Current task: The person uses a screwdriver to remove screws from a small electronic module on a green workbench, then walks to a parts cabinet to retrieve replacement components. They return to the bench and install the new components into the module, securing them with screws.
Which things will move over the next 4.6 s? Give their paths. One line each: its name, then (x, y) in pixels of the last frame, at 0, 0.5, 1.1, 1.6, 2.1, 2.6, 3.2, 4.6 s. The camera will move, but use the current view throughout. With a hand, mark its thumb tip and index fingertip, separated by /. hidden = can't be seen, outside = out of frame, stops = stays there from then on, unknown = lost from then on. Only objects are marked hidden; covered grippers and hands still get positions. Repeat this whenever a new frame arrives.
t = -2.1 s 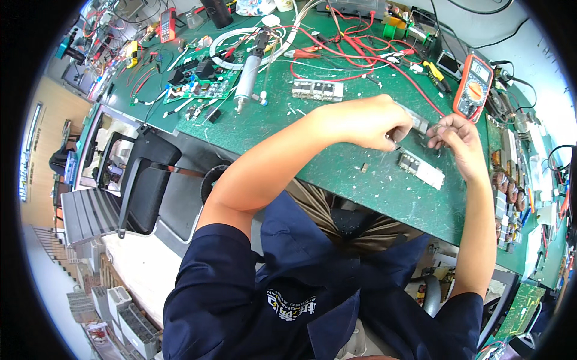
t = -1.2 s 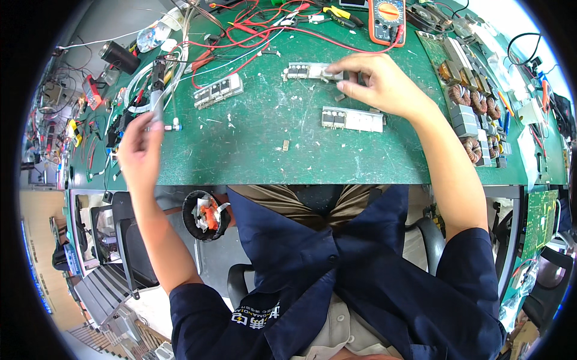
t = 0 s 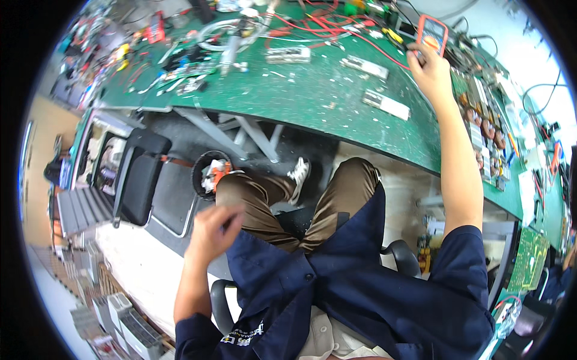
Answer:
left hand: (241, 228)/(241, 220) (202, 267)/(200, 261) (130, 246)/(132, 244) (94, 352)/(95, 351) (70, 303)/(73, 304) (87, 303)/(88, 303) (56, 249)/(56, 249) (58, 189)/(59, 191)
right hand: (414, 61)/(415, 56) (246, 201)/(245, 194) (140, 222)/(142, 220) (84, 303)/(86, 301) (62, 276)/(65, 276) (60, 249)/(62, 248) (69, 216)/(72, 214) (58, 163)/(59, 163)

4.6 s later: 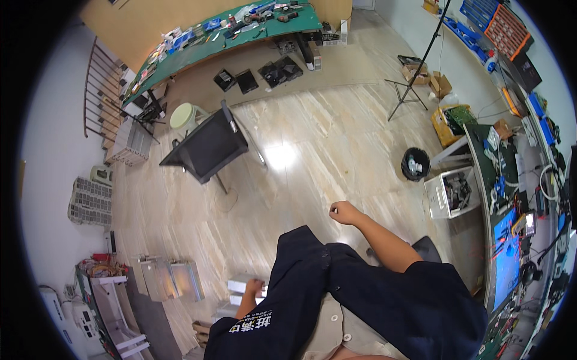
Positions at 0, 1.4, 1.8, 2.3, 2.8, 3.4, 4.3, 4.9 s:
left hand: (262, 284)/(262, 286) (344, 24)/(344, 26) outside outside outside outside outside outside
right hand: (332, 214)/(333, 213) (402, 21)/(402, 23) (416, 13)/(416, 15) (440, 7)/(441, 8) (454, 2)/(454, 3) outside outside outside

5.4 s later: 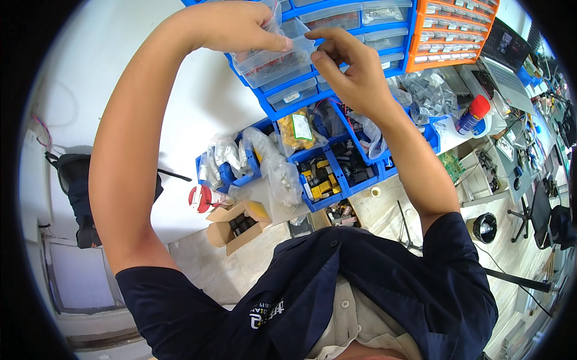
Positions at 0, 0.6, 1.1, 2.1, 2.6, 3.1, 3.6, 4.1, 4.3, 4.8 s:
clear zip bag of components: (263, 34) (252, 37) (250, 33) (266, 25) (253, 27) (254, 39) (263, 43) (269, 42) (269, 42) (252, 34)
black power transistor: hidden hidden hidden (342, 130) (348, 136) (354, 138) (349, 140) (350, 143) (349, 144) (345, 142)
left hand: (284, 50)/(250, 51) (292, 51)/(254, 49) (295, 42)/(253, 48) (316, 158)/(330, 128) (235, 15)/(245, 12) (271, 32)/(248, 41) (271, 35)/(263, 39) (243, 44)/(244, 39) (239, 45)/(241, 38) (235, 23)/(230, 24)
right hand: (316, 58)/(309, 37) (315, 67)/(313, 41) (316, 71)/(314, 46) (384, 89)/(316, 85) (400, 96)/(333, 86) (402, 98)/(339, 89) (395, 99)/(333, 92) (394, 100)/(333, 94) (393, 101)/(332, 94) (388, 98)/(326, 93)

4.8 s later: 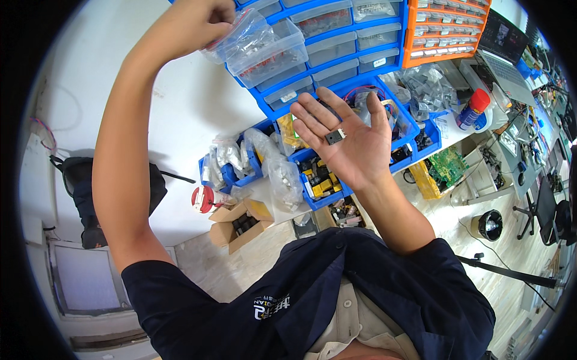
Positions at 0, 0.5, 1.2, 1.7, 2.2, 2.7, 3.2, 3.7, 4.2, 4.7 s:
clear zip bag of components: (242, 38) (254, 43) (245, 42) (255, 37) (254, 35) (256, 39) (264, 38) (255, 37) stops
metal-backed power transistor: hidden hidden hidden (333, 133) (350, 139) (349, 146) (351, 146) (350, 142) (350, 143) (339, 148)
left hand: (227, 28)/(222, 29) (240, 52)/(240, 50) (232, 28)/(230, 27) (327, 136)/(329, 135) (235, 14)/(238, 11) (248, 41)/(257, 36) (246, 46)/(248, 42) (247, 50)/(249, 40) (240, 33)/(239, 30) (269, 84)/(277, 69)
right hand: (375, 92)/(316, 90) (361, 95)/(306, 94) (370, 90)/(312, 89) (374, 91)/(313, 91) (394, 93)/(330, 83) (388, 96)/(328, 88) (389, 95)/(330, 88) (388, 92)/(328, 86) (387, 93)/(327, 86) (371, 91)/(312, 90)

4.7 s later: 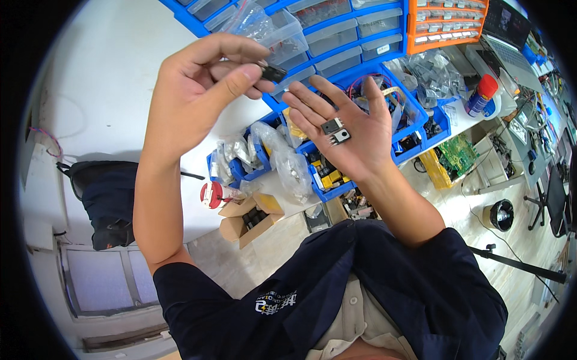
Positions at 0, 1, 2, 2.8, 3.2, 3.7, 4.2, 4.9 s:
clear zip bag of components: (249, 23) (249, 23) (249, 23) (249, 23) (252, 26) (253, 26) (254, 23) (241, 37)
black power transistor: (332, 126) (339, 126) (345, 121) hidden hidden hidden hidden hidden
metal-backed power transistor: (340, 137) (342, 135) (348, 129) (354, 129) (354, 135) (356, 135) (359, 134) (353, 149)
black power transistor: (273, 74) (322, 95) (332, 92) hidden hidden hidden hidden hidden
left hand: (257, 78)/(265, 61) (322, 104)/(312, 102) (327, 93)/(321, 92) (224, 14)/(223, 8) (232, 38)/(247, 36) (254, 37)/(258, 37) (265, 30)/(252, 40) (308, 122)/(311, 121)
right hand: (369, 76)/(308, 79) (330, 100)/(323, 91) (342, 91)/(332, 90) (355, 90)/(347, 103) (351, 92)/(346, 105) unknown

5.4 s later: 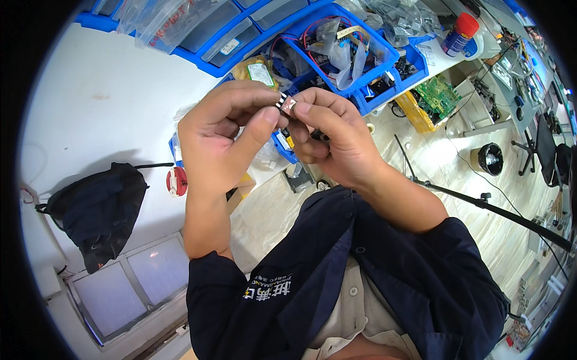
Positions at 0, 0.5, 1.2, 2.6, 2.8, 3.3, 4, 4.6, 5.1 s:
clear zip bag of components: (144, 15) (144, 15) (144, 15) outside (149, 0) outside hidden hidden hidden
metal-backed power transistor: (298, 141) (313, 178) (279, 156) (321, 138) (322, 142) (348, 128) hidden hidden (480, 355)
copper-backed power transistor: (287, 104) (271, 152) hidden hidden hidden hidden hidden hidden hidden
black power transistor: hidden hidden hidden hidden hidden hidden (422, 277) outside (487, 353)
left hand: (273, 114)/(274, 96) (254, 156)/(249, 137) unknown
right hand: (298, 104)/(296, 115) (291, 138)/(277, 163) (258, 109)/(250, 141) (299, 91)/(291, 117) (299, 98)/(293, 126) (331, 83)/(318, 101) (429, 282)/(422, 275) outside (484, 357)/(495, 349)

